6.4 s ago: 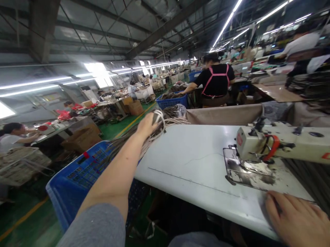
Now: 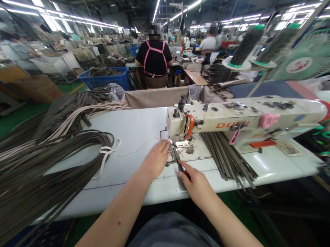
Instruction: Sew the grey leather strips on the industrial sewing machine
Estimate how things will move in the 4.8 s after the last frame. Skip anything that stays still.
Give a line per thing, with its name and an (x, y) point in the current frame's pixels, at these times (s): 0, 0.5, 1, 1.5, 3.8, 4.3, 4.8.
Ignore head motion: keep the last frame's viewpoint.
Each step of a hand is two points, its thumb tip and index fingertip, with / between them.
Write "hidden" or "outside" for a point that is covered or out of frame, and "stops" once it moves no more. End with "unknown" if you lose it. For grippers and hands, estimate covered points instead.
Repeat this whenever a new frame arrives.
long grey leather strip: (179, 164) (180, 163) (179, 163) (180, 162) (179, 160) (179, 157) (177, 151)

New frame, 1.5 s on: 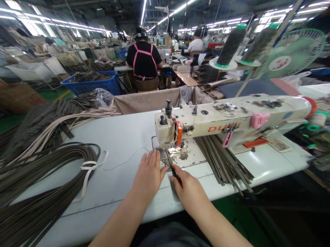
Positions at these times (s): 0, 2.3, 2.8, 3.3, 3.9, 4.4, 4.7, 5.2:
long grey leather strip: (173, 170) (172, 168) (172, 165) (170, 158) (166, 152) (151, 168) (156, 181) (155, 190)
right hand: (174, 176)/(172, 164) (176, 181)/(173, 166) (178, 183)/(173, 167) (177, 183)/(173, 166) (177, 179)/(173, 165) unknown

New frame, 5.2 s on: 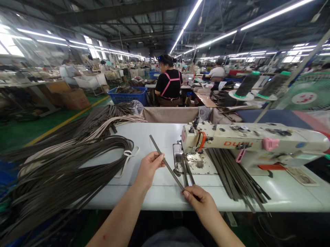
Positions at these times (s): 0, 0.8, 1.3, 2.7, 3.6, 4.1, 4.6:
long grey leather strip: (178, 181) (179, 183) (178, 183) (172, 180) stops
left hand: (164, 154)/(164, 156) (162, 156)/(159, 156) (159, 157)/(156, 158) (154, 156)/(157, 155) (153, 154)/(159, 154) (153, 153)/(159, 153) (153, 154)/(157, 155)

